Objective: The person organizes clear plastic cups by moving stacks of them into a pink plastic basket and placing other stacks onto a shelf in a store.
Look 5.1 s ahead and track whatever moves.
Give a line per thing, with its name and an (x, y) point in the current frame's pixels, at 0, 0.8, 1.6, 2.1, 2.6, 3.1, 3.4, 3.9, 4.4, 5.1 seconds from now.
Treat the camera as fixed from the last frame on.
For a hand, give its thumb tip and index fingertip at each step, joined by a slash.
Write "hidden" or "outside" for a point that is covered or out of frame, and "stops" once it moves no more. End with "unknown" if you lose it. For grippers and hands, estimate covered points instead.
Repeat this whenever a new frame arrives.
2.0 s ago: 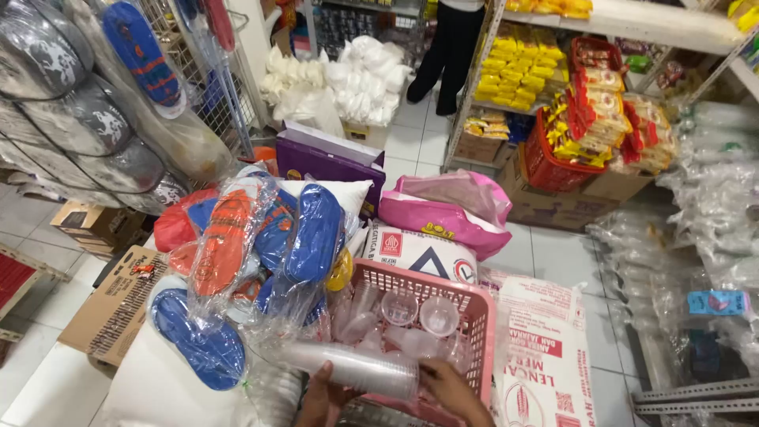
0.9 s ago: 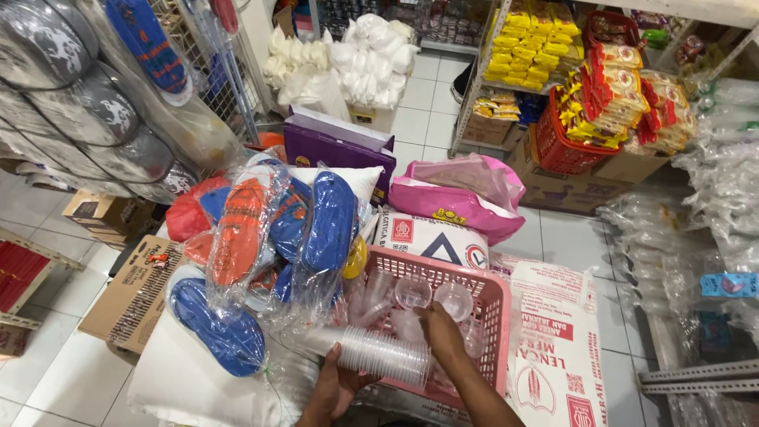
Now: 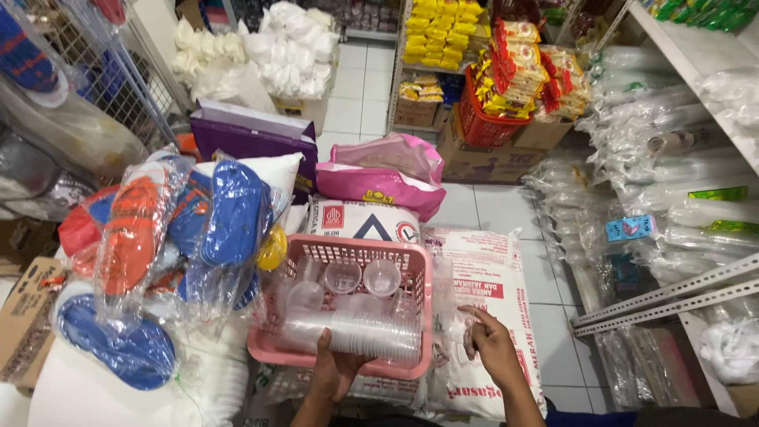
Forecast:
long stack of clear plastic cups: (353, 336) (344, 349) (238, 380) (237, 361) (239, 361) (254, 335) (227, 332) (263, 364) (169, 403) (168, 377)
clear plastic cup: hidden hidden hidden hidden (329, 315) (342, 306) (365, 299) hidden hidden hidden
left hand: (324, 328)/(356, 318) (321, 358)/(342, 337) (251, 381)/(266, 346) (234, 377)/(260, 348) (229, 379)/(264, 351) (249, 352)/(277, 316) (249, 350)/(261, 315) (279, 379)/(286, 351) (175, 422)/(190, 381) (172, 398)/(195, 363)
right hand: (472, 328)/(458, 310) (406, 337)/(398, 349) (324, 324)/(323, 297) (317, 306)/(319, 294) (343, 314)/(337, 299) (359, 306)/(352, 289) (380, 285)/(377, 265) (320, 362)/(306, 312) (330, 306)/(327, 282) (325, 322)/(327, 289)

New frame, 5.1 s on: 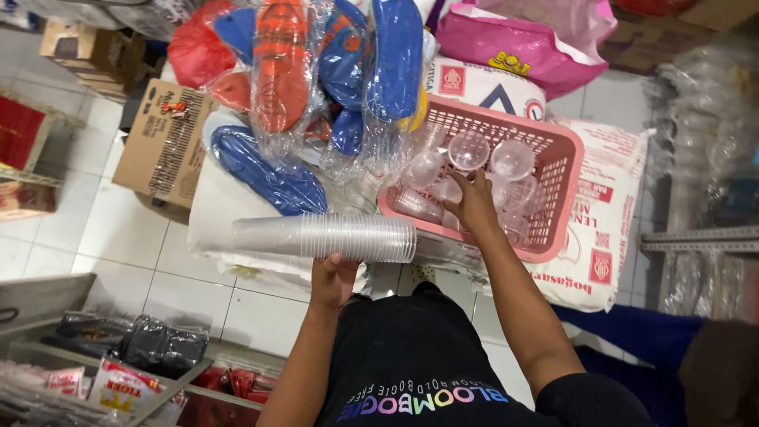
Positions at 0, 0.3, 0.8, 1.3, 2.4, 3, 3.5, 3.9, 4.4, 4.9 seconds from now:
long stack of clear plastic cups: (326, 237) (328, 229) (332, 234) (362, 249) (402, 242) (390, 256) (371, 258) (364, 250) (383, 233) (430, 204)
clear plastic cup: (448, 191) (454, 199) (444, 263) hidden hidden hidden hidden hidden hidden hidden
clear plastic cup: hidden hidden hidden hidden hidden (435, 208) (472, 226) (458, 276) hidden hidden
left hand: (337, 258)/(344, 228) (336, 250)/(350, 222) (338, 258)/(350, 226) (367, 272)/(381, 248) (412, 267)/(402, 219) (403, 278)/(403, 249) (381, 276)/(386, 247) (370, 270)/(380, 243) (385, 252)/(394, 222) (439, 219)/(438, 196)
right hand: (445, 207)/(452, 174) (449, 211)/(464, 181) (461, 277)/(471, 243) (436, 290)/(438, 261) (443, 215)/(442, 196) (443, 212)/(438, 196) (492, 228)/(491, 203) (457, 281)/(459, 246) (467, 241)/(461, 212) (448, 220)/(436, 193)

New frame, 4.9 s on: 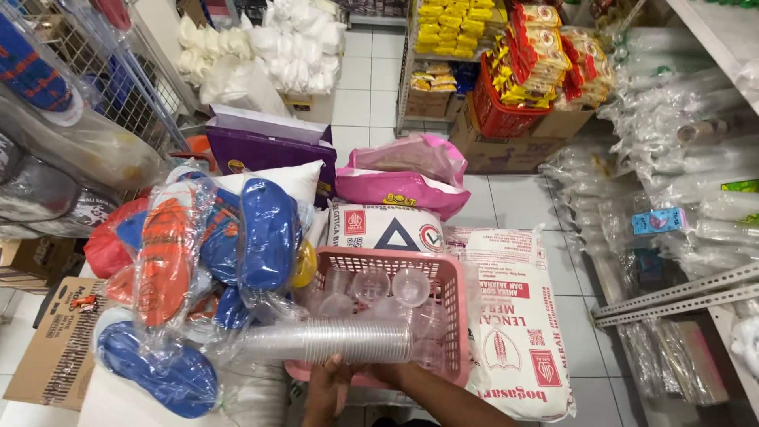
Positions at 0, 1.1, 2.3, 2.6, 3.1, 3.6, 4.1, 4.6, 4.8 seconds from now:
long stack of clear plastic cups: (328, 342) (361, 295) (376, 301) (364, 307) (338, 328) (310, 343) (299, 351) (282, 364) (276, 380)
clear plastic cup: hidden hidden hidden hidden hidden hidden (374, 316) (364, 324) (381, 340)
left hand: (336, 355)/(338, 330) (363, 302)/(361, 285) (377, 313)/(380, 291) (367, 320)/(370, 299) (343, 340)/(349, 317) (315, 356)/(317, 328) (304, 364)/(304, 334) (281, 378)/(297, 349) (272, 400)/(288, 363)
right hand: (363, 346)/(346, 322) (388, 322)/(380, 306) (445, 307)/(439, 294) (437, 316)/(426, 302) (357, 355)/(358, 334) (344, 362)/(355, 315) (349, 355)/(354, 332) (357, 355)/(359, 332) (396, 341)/(393, 324)

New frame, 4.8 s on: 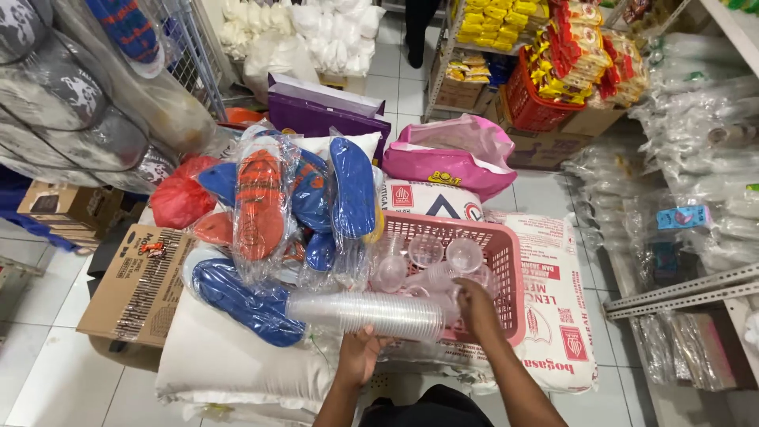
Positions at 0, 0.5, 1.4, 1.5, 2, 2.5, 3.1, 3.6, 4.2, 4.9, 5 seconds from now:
long stack of clear plastic cups: (368, 314) (376, 326) outside outside (341, 356) (359, 337) (401, 326) (444, 362) (420, 361) (459, 309) (465, 306)
clear plastic cup: (445, 297) (454, 321) hidden hidden hidden hidden hidden hidden hidden hidden hidden
clear plastic cup: hidden hidden (458, 297) (458, 297) (432, 270) (422, 275) (465, 292) (502, 311) (511, 300) (544, 301) hidden
left hand: (370, 328)/(374, 303) (384, 343)/(392, 317) outside/(405, 424) outside/(397, 409) (301, 374)/(328, 342) (324, 348)/(337, 316) (376, 343)/(383, 309) (429, 391)/(421, 345) (407, 391)/(399, 348) (440, 312)/(437, 293) (455, 305)/(455, 292)
right hand: (461, 298)/(456, 283) (456, 314)/(442, 304) outside outside (433, 275)/(451, 262) (413, 287)/(436, 257) (447, 331)/(452, 288) (473, 314)/(481, 289) (495, 295)/(499, 277) (531, 312)/(516, 299) (552, 327)/(529, 313)

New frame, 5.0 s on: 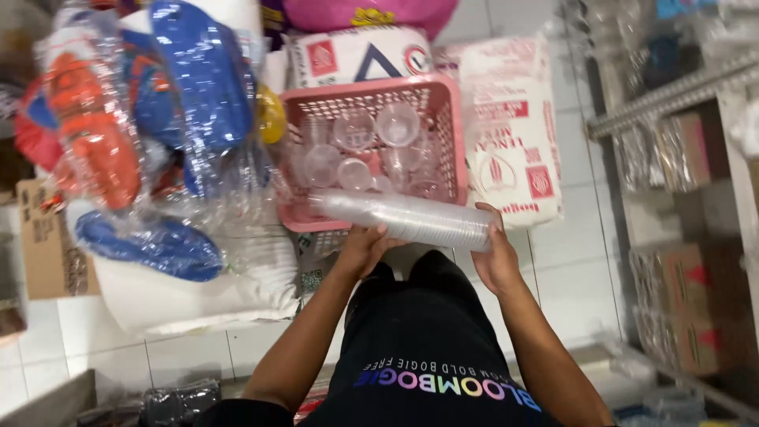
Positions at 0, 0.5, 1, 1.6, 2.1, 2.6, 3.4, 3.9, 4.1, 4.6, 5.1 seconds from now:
long stack of clear plastic cups: (401, 219) (556, 261) (627, 252) (640, 230) (625, 239) (626, 223) (441, 231) (311, 213) (315, 208) (352, 224) (403, 233)
empty clear plastic sleeve with black logo: (460, 147) (460, 147) (449, 129) (527, 131) (510, 136) (518, 135) (519, 147) stops
clear plastic cup: hidden hidden hidden hidden hidden hidden hidden hidden hidden (408, 181) (491, 192)
left hand: (384, 226)/(389, 203) (502, 203)/(505, 203) (488, 187)/(468, 176) (544, 193)/(522, 179) (493, 145)/(482, 138) (488, 169)/(477, 151) (402, 243)/(406, 206) (276, 241)/(290, 210) (281, 235)/(301, 209) (317, 248)/(331, 219) (371, 264)/(380, 238)
right hand: (501, 227)/(479, 210) (584, 271)/(529, 259) (651, 253)/(598, 255) (668, 229)/(614, 232) (642, 230)/(603, 242) (649, 217)/(602, 229) (450, 205)/(434, 201) (398, 174)/(390, 157) (401, 192)/(389, 156) (405, 187)/(403, 164) (511, 198)/(490, 167)

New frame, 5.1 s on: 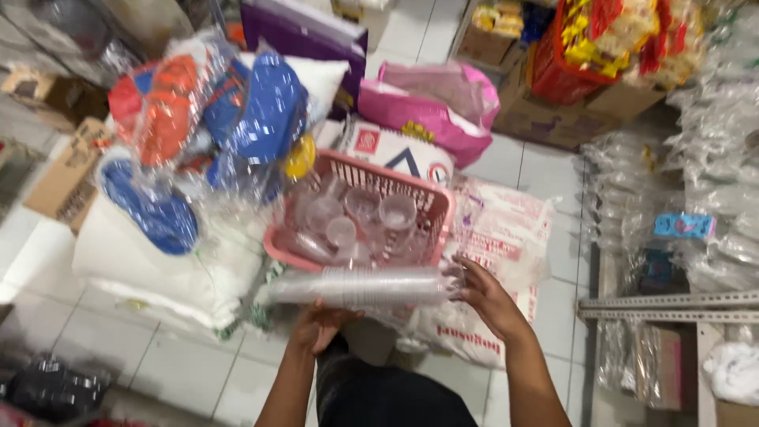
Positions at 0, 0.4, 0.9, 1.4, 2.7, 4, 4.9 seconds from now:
long stack of clear plastic cups: (359, 286) (332, 293) (303, 293) (301, 283) (325, 341) (282, 284) (294, 267)
clear plastic cup: hidden hidden hidden (382, 248) (404, 284) (398, 245) (369, 252)
left hand: (317, 300)/(338, 282) (290, 316)/(319, 285) (250, 304)/(283, 285) (252, 287)/(282, 275) (281, 363)/(302, 335) (231, 307)/(269, 283) (250, 269)/(282, 264)
right hand: (462, 293)/(456, 260) (428, 244)/(419, 245) (379, 225)/(383, 211) (393, 243)/(396, 232) (416, 288)/(419, 270) (399, 254)/(409, 226) (374, 253)/(390, 234)

